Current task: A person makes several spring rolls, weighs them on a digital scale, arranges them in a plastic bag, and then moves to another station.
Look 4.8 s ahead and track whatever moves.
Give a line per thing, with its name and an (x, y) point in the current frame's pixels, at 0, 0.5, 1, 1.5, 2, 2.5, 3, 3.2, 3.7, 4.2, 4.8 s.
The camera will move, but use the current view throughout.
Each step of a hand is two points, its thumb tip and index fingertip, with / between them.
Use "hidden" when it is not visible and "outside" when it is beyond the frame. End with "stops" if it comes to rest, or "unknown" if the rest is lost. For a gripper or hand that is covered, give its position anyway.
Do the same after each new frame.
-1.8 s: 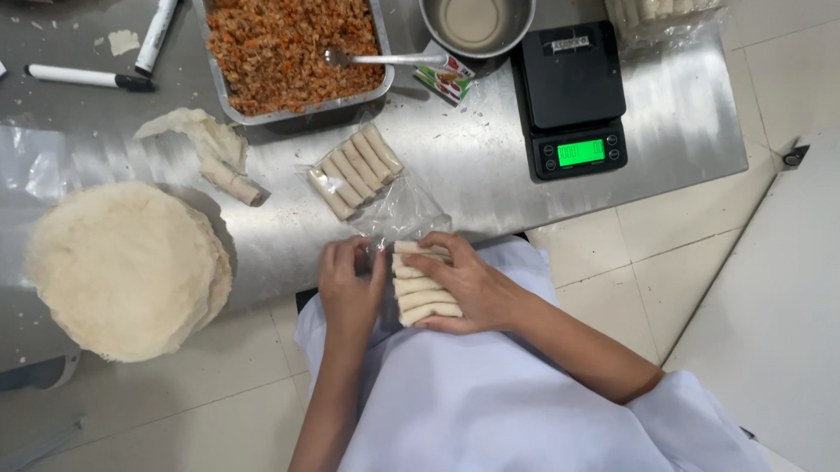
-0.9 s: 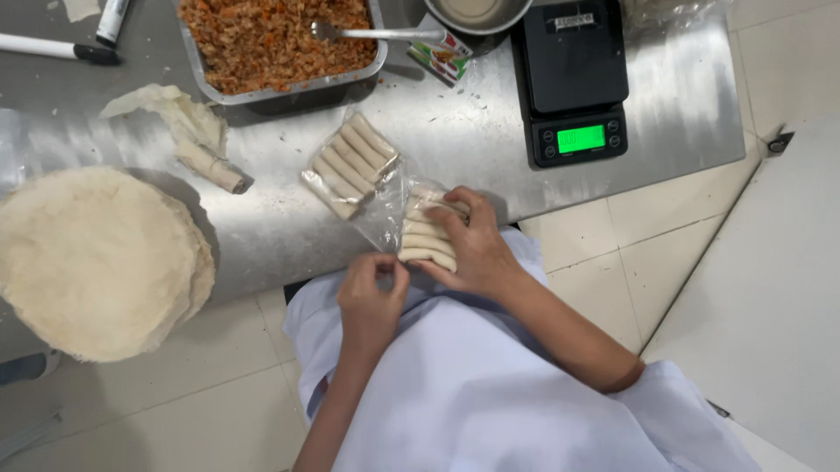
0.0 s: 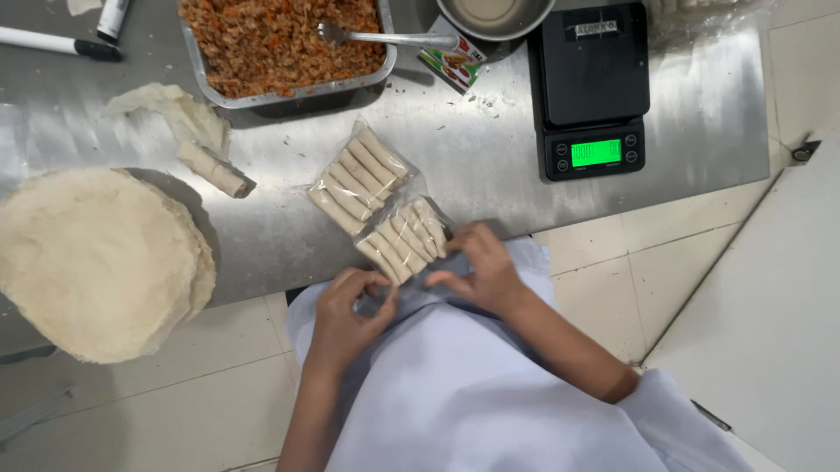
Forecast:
clear plastic bag of spring rolls: (382, 210) (393, 204) (408, 197) (394, 184) (397, 169) (410, 183) stops
bunch of spring rolls: (403, 241) (416, 230) (426, 228) (410, 212) (410, 197) (428, 210) stops
printed product label: (454, 55) (454, 55) (454, 55) (454, 55) (454, 55) (454, 55) (453, 50) (451, 65) (491, 69) (488, 270) (465, 267)
left hand: (398, 294)/(391, 282) (452, 252)/(435, 246) (417, 268)/(411, 263) (421, 263)/(401, 247) (447, 219)/(434, 210) (426, 256)/(422, 250) (426, 259)/(424, 256) (428, 262)/(432, 250) (452, 253)/(439, 226) (478, 275)/(463, 252) (449, 253)/(445, 250)
right hand: (423, 272)/(447, 244) (469, 247)/(469, 252) (425, 270)/(436, 236) (445, 238)/(448, 223) (462, 226)/(459, 229) (455, 246)/(485, 219) (467, 59)/(483, 61) (468, 61)/(478, 66) (494, 97)/(503, 84) (492, 269)/(497, 268) (470, 266)/(477, 268)

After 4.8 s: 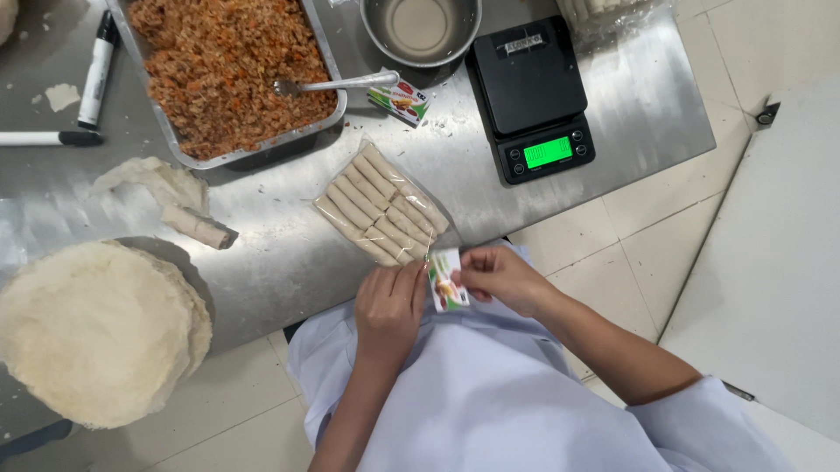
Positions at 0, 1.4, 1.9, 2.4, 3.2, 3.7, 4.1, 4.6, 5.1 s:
clear plastic bag of spring rolls: (382, 210) (357, 234) (366, 238) (551, 142) outside stops
bunch of spring rolls: (404, 232) (389, 241) (398, 244) (586, 171) outside stops
printed product label: (448, 279) (371, 245) (369, 240) (561, 138) outside stops
left hand: (424, 268)/(420, 266) (414, 277)/(412, 277) (357, 305)/(345, 291) (381, 267)/(369, 252) (355, 245)/(352, 234) (352, 245)/(350, 231) (353, 248)/(351, 231) (340, 233)/(325, 226) (356, 227)/(355, 219)
right hand: (452, 278)/(459, 279) (385, 251)/(386, 252) (414, 260)/(419, 272) (622, 180)/(600, 202) (681, 17)/(660, 59) (646, 115)/(635, 129) (508, 233)/(504, 232) (418, 226)/(442, 227) (416, 223)/(444, 220)

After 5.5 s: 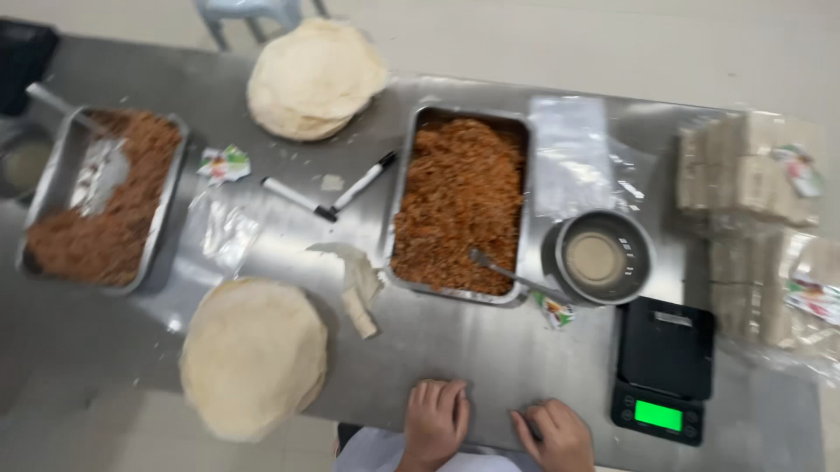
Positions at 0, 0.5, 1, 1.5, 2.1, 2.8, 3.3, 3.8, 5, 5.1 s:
thin round wrapper for a spring roll: (253, 357) (253, 357) (247, 362) (317, 377) (476, 397) (476, 414) (479, 428) (483, 412) (463, 365) (462, 364)
pale round wrapper sheets: hidden hidden hidden (317, 367) (474, 389) (472, 410) (469, 432) (458, 441) (282, 360) (282, 360)
left hand: (463, 392)/(463, 384) (429, 409)/(427, 403) (303, 392)/(286, 367) (270, 395)/(282, 386) (431, 449)/(423, 424) (434, 458)/(428, 445) (431, 444)/(428, 436) (442, 423)/(439, 414) (433, 349)/(422, 340) (426, 343)/(415, 328)
right hand: (514, 410)/(529, 419) (524, 413)/(533, 424) (522, 418)/(532, 425) (498, 432)/(502, 383) (466, 449)/(471, 428) (442, 467)/(442, 444) (445, 451)/(442, 429) (492, 429)/(493, 408) (523, 301)/(535, 289) (527, 293)/(533, 288)

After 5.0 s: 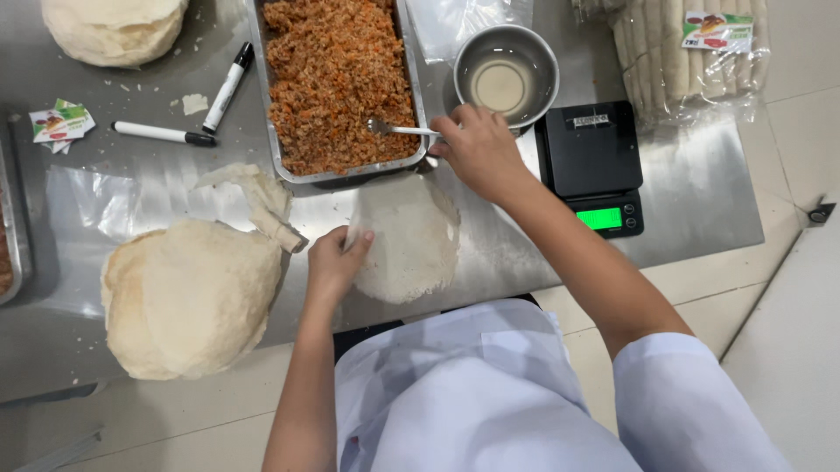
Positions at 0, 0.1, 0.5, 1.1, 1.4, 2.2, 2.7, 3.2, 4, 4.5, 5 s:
thin round wrapper for a spring roll: (404, 239) (401, 236) (398, 236) (395, 251) (395, 251) (395, 251) (395, 251) (396, 252) (396, 257) (393, 259) (385, 260)
metal fork: (420, 131) (421, 130) (377, 111) (372, 138) (378, 146) (405, 144) (443, 250) (471, 245) (426, 139) (448, 140) (448, 140)
left hand: (366, 232)/(357, 230) (355, 227)/(342, 219) (460, 274)/(443, 269) (339, 265)/(335, 245) (313, 204)/(310, 202) (346, 163)/(335, 163) (373, 291)/(374, 282) (424, 316)/(409, 301) (379, 281)/(375, 283) (386, 302)/(380, 305) (399, 284)/(405, 271)
right hand: (432, 145)/(441, 128) (437, 138)/(442, 130) (429, 108)/(403, 106) (411, 130)/(380, 128) (409, 141)/(387, 141) (421, 142)/(405, 136) (475, 243)/(458, 242) (506, 247)/(486, 245) (432, 171)/(428, 157) (419, 277)/(420, 277) (423, 268)/(433, 261)

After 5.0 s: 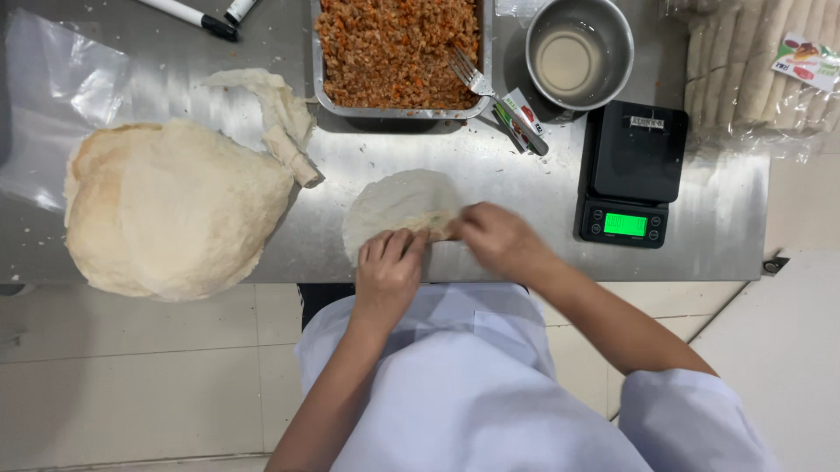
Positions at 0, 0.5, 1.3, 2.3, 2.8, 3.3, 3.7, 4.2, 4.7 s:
thin round wrapper for a spring roll: (404, 216) (401, 208) (410, 202) (419, 214) (436, 223) (435, 213) (429, 227) stops
spring roll with ragged edge: (293, 156) (293, 156) (293, 156) (293, 156) (293, 156) (293, 156) (293, 156) (293, 156) (371, 149)
left hand: (414, 246)/(424, 233) (399, 253)/(399, 248) (401, 223)/(396, 215) (429, 214)/(425, 194) (438, 212)/(441, 198) (421, 205)/(423, 188) (415, 230)/(415, 224) (418, 239)/(408, 227) (429, 238)/(421, 218)
right hand: (444, 234)/(455, 228) (410, 252)/(409, 242) (419, 224)/(423, 221) (446, 225)/(431, 208) (557, 128)/(572, 117) (457, 232)/(452, 212) (439, 215)/(441, 218) (369, 209)/(370, 186) (397, 161)/(388, 151)

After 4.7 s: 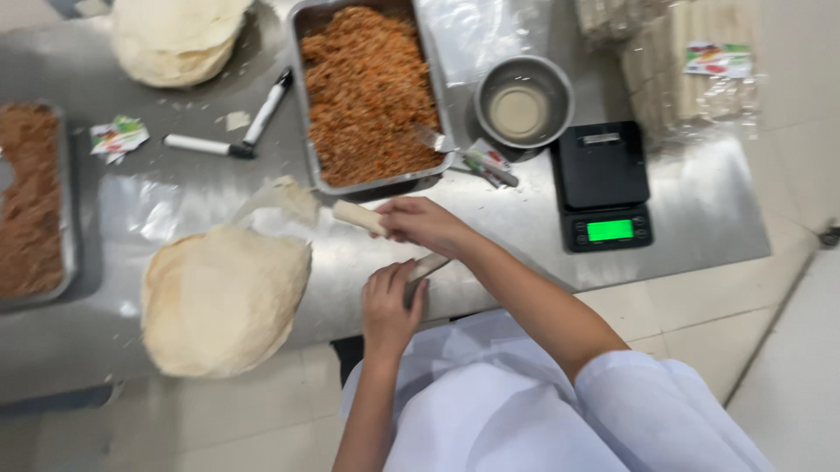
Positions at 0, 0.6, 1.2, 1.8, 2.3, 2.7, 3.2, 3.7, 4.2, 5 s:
clear plastic bag of spring rolls: (715, 63) (715, 63) (740, 122) (382, 270) (382, 267) stops
bunch of spring rolls: (717, 94) (717, 94) (555, 194) (398, 290) (400, 287) (406, 282) stops
printed product label: (718, 59) (718, 59) (540, 154) (365, 247) (368, 247) (367, 255) stops
thin round wrapper for a spring roll: (425, 266) (452, 242) (469, 248) stops
spring roll with ragged edge: (361, 218) (592, 171) stops
left hand: (424, 281)/(413, 265) (450, 258)/(444, 243) (452, 293)/(438, 268) (358, 323)/(327, 304) (405, 330)/(408, 321) (423, 320)/(420, 316) (424, 306)/(409, 295) (424, 311)/(401, 302) (429, 299)/(409, 281) (418, 300)/(400, 283)
right hand: (380, 222)/(373, 216) (648, 165)/(679, 143) (823, 73)/(809, 76) (422, 304)/(414, 302) (438, 315)/(430, 300) (446, 309)/(439, 293) (434, 301)/(425, 289) (426, 295)/(429, 287) (441, 296)/(430, 290) (432, 289)/(436, 276)

